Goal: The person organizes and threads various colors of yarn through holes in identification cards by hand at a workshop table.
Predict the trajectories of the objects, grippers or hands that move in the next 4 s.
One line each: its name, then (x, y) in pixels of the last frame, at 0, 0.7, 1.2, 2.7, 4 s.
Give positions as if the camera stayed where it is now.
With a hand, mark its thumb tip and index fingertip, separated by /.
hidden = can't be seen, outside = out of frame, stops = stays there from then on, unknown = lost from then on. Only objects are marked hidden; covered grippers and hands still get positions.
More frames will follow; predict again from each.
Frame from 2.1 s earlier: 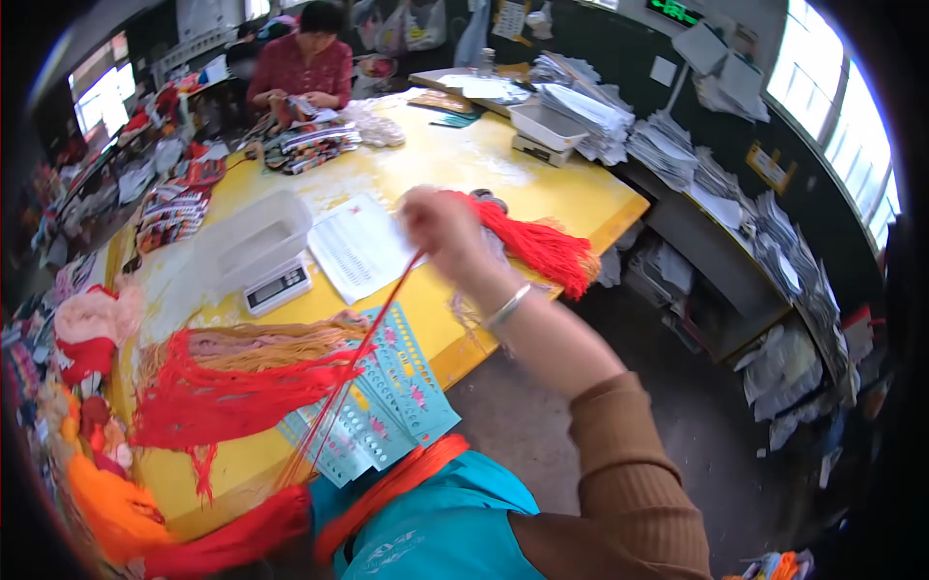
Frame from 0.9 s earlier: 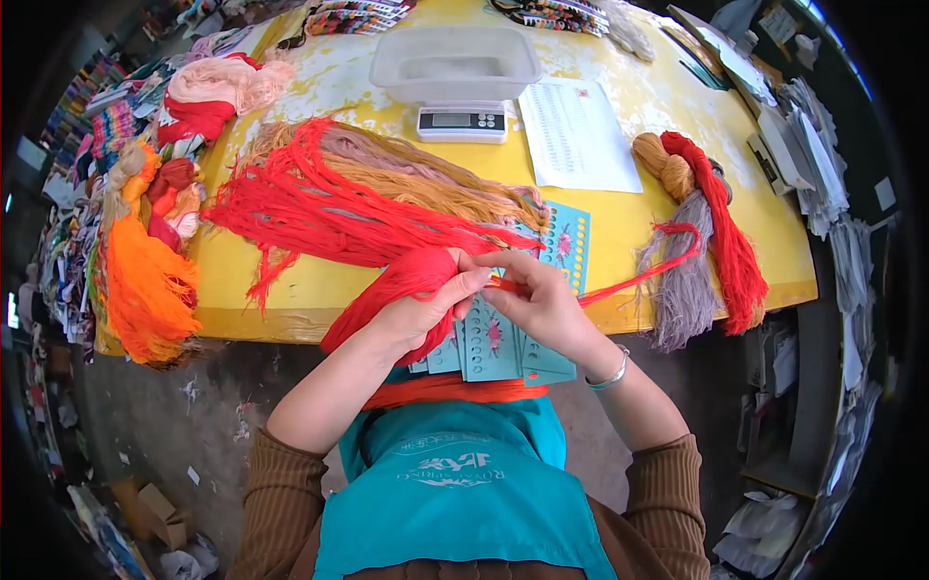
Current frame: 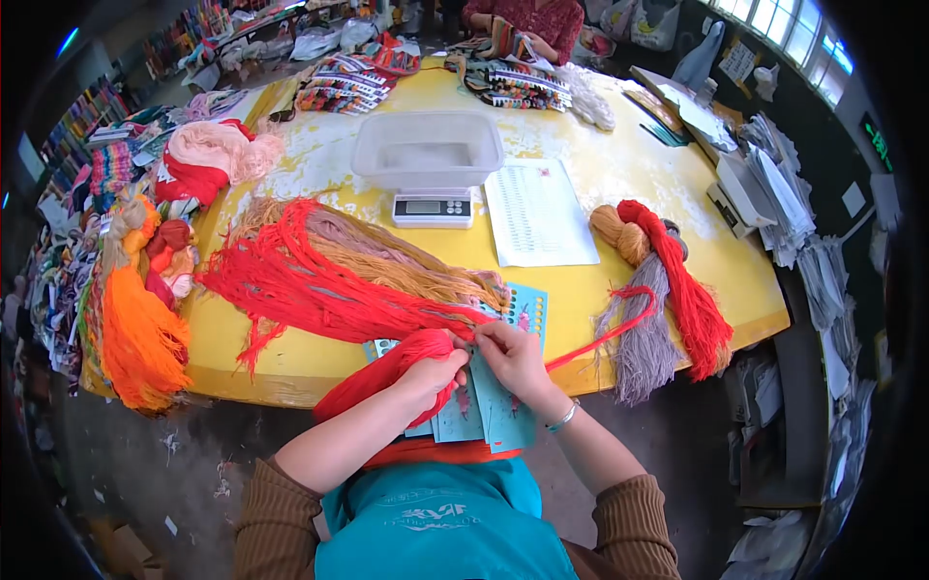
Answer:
thick red yarn skein: (399, 362) (388, 366) (389, 362) (391, 397) (346, 381)
thin bunch of red yarn strands: (595, 345) (584, 350) (583, 350) (564, 345) hidden
teal card with punched holes: (505, 403) (479, 399) (485, 400) (475, 404) hidden
left hand: (469, 352)/(468, 350) (455, 365)/(453, 351) (453, 349)/(455, 349) (438, 336)/(434, 345) (357, 351)/(400, 341)
right hand: (481, 340)/(480, 334) (471, 346)/(467, 343) (471, 348)/(470, 345) (456, 343)/(465, 338) (412, 356)/(413, 357)

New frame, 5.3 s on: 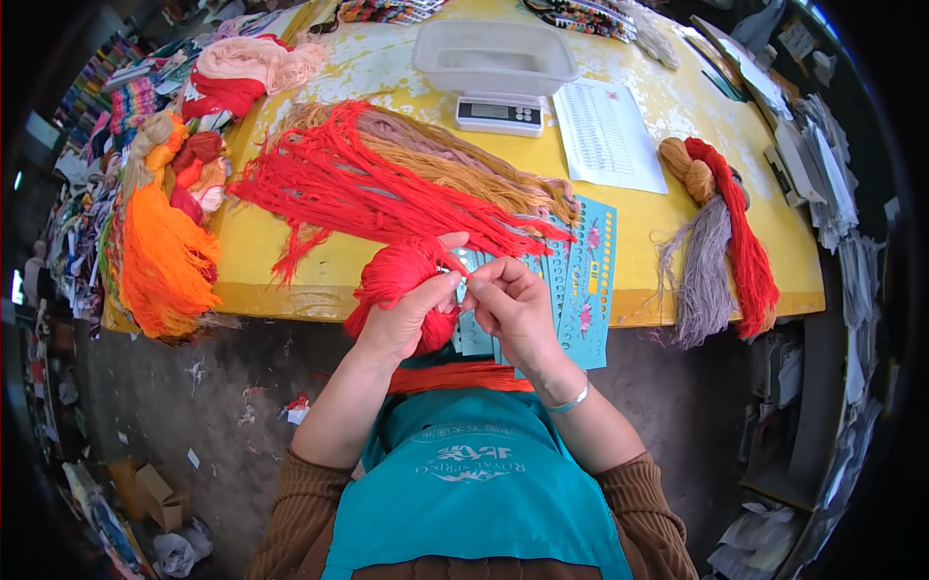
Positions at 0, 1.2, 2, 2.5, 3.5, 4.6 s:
thick red yarn skein: (402, 284) (402, 287) (413, 291) (412, 292) (307, 311) (471, 275)
thin bunch of red yarn strands: hidden hidden hidden hidden (443, 269) (662, 265)
left hand: (455, 278)/(460, 239) (456, 285)/(463, 255) (432, 252)/(477, 250) (438, 261)/(480, 254) (218, 249)/(215, 272) (542, 274)/(545, 268)
right hand: (476, 281)/(477, 284) (478, 277)/(483, 280) (459, 283)/(459, 278) (467, 283)/(473, 284) (551, 211)/(546, 222) (562, 281)/(548, 235)

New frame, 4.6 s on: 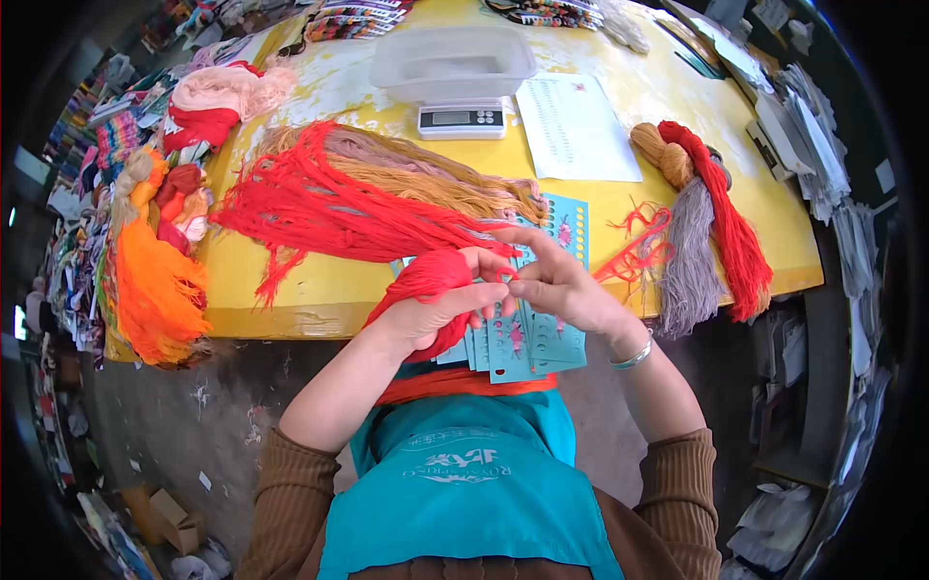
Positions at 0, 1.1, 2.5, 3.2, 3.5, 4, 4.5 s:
thick red yarn skein: (425, 287) (440, 290) (434, 286) (436, 293) (436, 294) (431, 308) (284, 271)
thin bunch of red yarn strands: (624, 258) (628, 259) (622, 258) (625, 256) (625, 255) (609, 259) (387, 225)
teal card with punched holes: (511, 328) (544, 327) (530, 330) (529, 330) (534, 331) (526, 331) (520, 332)
left hand: (495, 279)/(502, 273) (512, 278)/(510, 278) (493, 267)/(497, 275) (486, 250)/(501, 271) (503, 259)/(504, 290) (474, 247)/(464, 260) (271, 161)/(275, 159)
right hand: (518, 285)/(503, 239) (534, 257)/(534, 253) (508, 274)/(519, 261) (516, 260)/(520, 260) (506, 260)/(521, 254) (504, 265)/(517, 253) (502, 292)/(516, 254)

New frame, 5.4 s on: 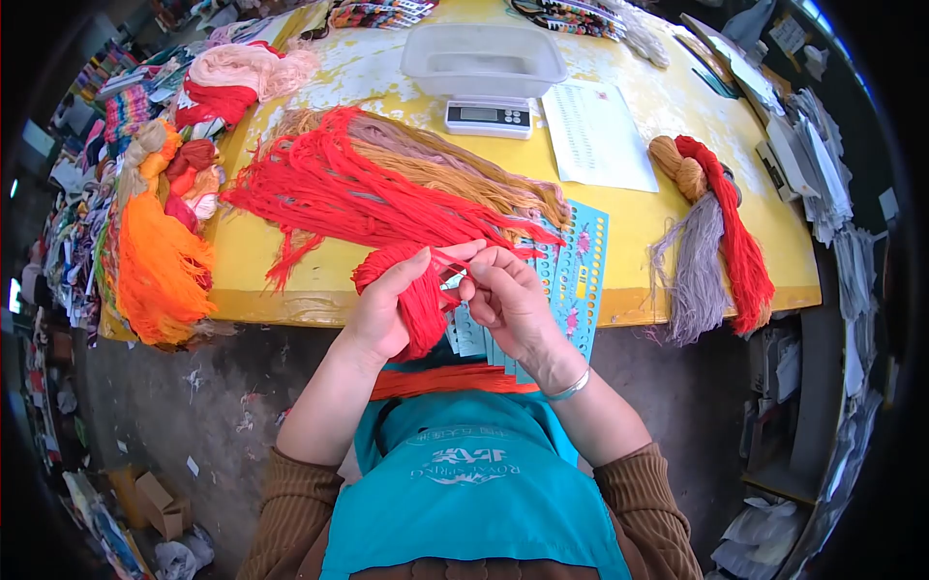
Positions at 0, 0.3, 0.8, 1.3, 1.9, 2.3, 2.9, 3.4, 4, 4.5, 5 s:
thick red yarn skein: (406, 290) (404, 292) (398, 290) (398, 290) (398, 289) (400, 291) (400, 292) (411, 297) (405, 290) (359, 302) (255, 348)
thin bunch of red yarn strands: hidden hidden hidden hidden hidden hidden hidden hidden hidden (443, 292) (616, 265)
left hand: (421, 246)/(473, 247) (426, 252)/(470, 245) (446, 276)/(455, 249) (444, 281)/(455, 249) (446, 286)/(457, 251) (448, 285)/(459, 257) (434, 266)/(454, 254) (435, 260)/(469, 256) (439, 268)/(460, 255) (348, 274)/(361, 293) (126, 330)/(128, 310)
right hand: (479, 263)/(479, 270) (470, 270)/(468, 273) (473, 275)/(473, 279) (473, 277)/(471, 285) (468, 285)/(466, 286) (474, 279)/(474, 281) (464, 290)/(466, 290) (455, 292)/(454, 291) (474, 281)/(477, 280) (495, 270)/(494, 278) (809, 192)/(805, 196)

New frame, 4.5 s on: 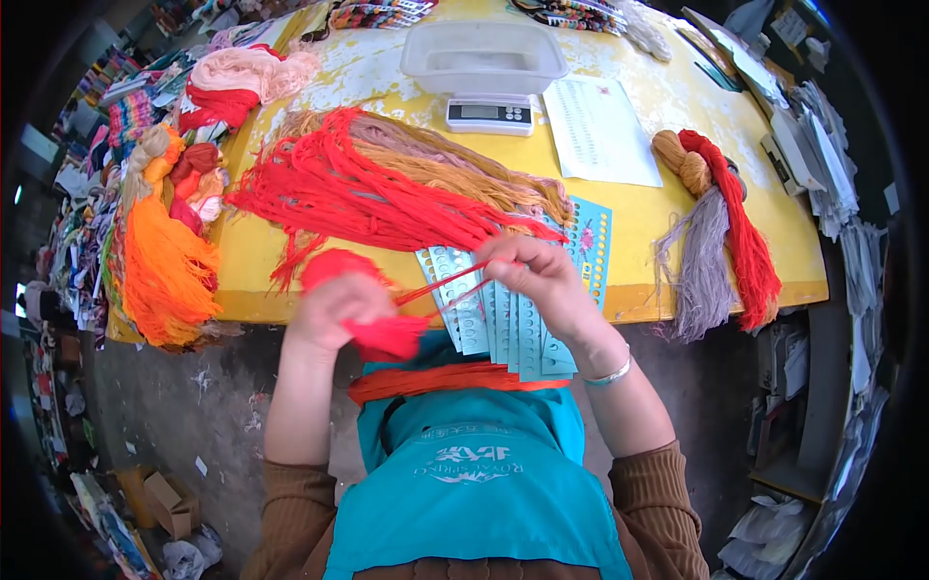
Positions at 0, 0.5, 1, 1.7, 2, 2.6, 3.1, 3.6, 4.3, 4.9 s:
thick red yarn skein: (360, 302) (260, 348) (354, 310) (464, 276) (466, 279) (466, 278) (450, 272) (460, 278) (330, 267) (435, 291)
thin bunch of red yarn strands: (443, 290) (621, 262) (692, 271) (667, 277) (668, 277) (666, 279) (661, 276) (660, 276) (432, 214) hidden
teal card with punched holes: (534, 331) (534, 331) (534, 331) (534, 331) (534, 331) (571, 324) (558, 323) (564, 326) (559, 323) hidden
left hand: (348, 274)/(361, 292) (133, 332)/(134, 312) (430, 256)/(459, 236) (542, 252)/(541, 256) (544, 264)/(540, 259) (541, 266)/(544, 264) (510, 258)/(510, 264) (537, 252)/(539, 274) (327, 158)/(317, 174) (433, 217)/(485, 216)
right hand: (494, 268)/(494, 276) (814, 185)/(810, 189) (605, 258)/(598, 229) (569, 255)/(568, 253) (564, 261)/(564, 259) (555, 264)/(558, 260) (545, 269)/(553, 262) (543, 256)/(554, 254) (561, 262)/(556, 249) (511, 263)/(507, 258)

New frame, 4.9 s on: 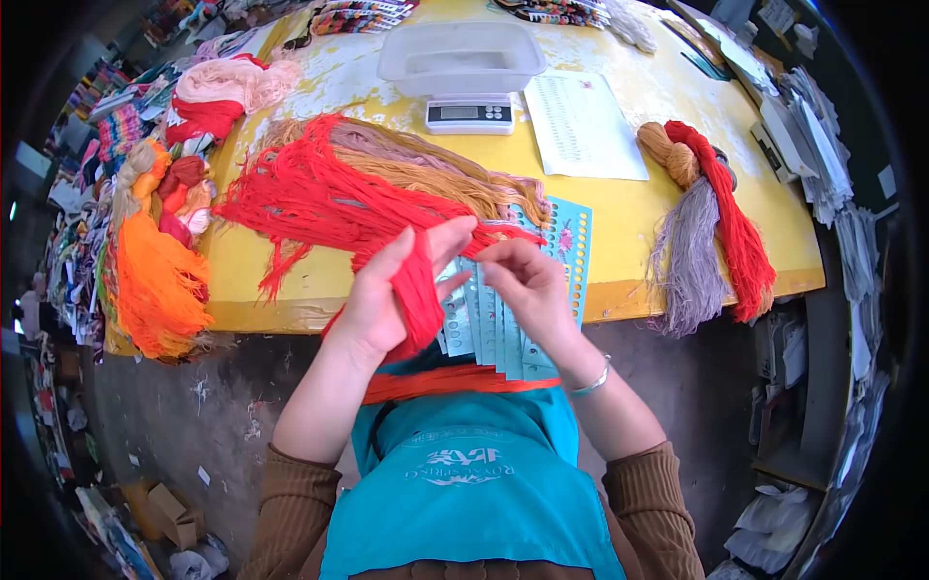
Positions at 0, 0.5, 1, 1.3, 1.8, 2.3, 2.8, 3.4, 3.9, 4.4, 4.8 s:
thick red yarn skein: (411, 297) (400, 302) (391, 298) (385, 297) (387, 296) (389, 297) (399, 306) (401, 304) (387, 297) (364, 305) (264, 345)
thin bunch of red yarn strands: hidden hidden hidden hidden hidden hidden hidden hidden (444, 291) (435, 308) (449, 271)
left hand: (404, 224)/(460, 219) (432, 272)/(471, 254) (428, 282)/(444, 260) (436, 285)/(440, 257) (442, 292)/(444, 261) (428, 293)/(444, 275) (412, 275)/(450, 260) (421, 274)/(456, 265) (432, 289)/(439, 256) (390, 310)/(393, 311) (155, 312)/(153, 327)
right hand: (488, 265)/(485, 260) (446, 294)/(447, 294) (465, 288)/(466, 286) (454, 292)/(457, 291) (463, 288)/(466, 286) (469, 286)/(472, 284) (482, 271)/(468, 271) (446, 294)/(440, 291) (454, 293)/(448, 296) (461, 310)/(464, 311) (628, 159)/(630, 183)

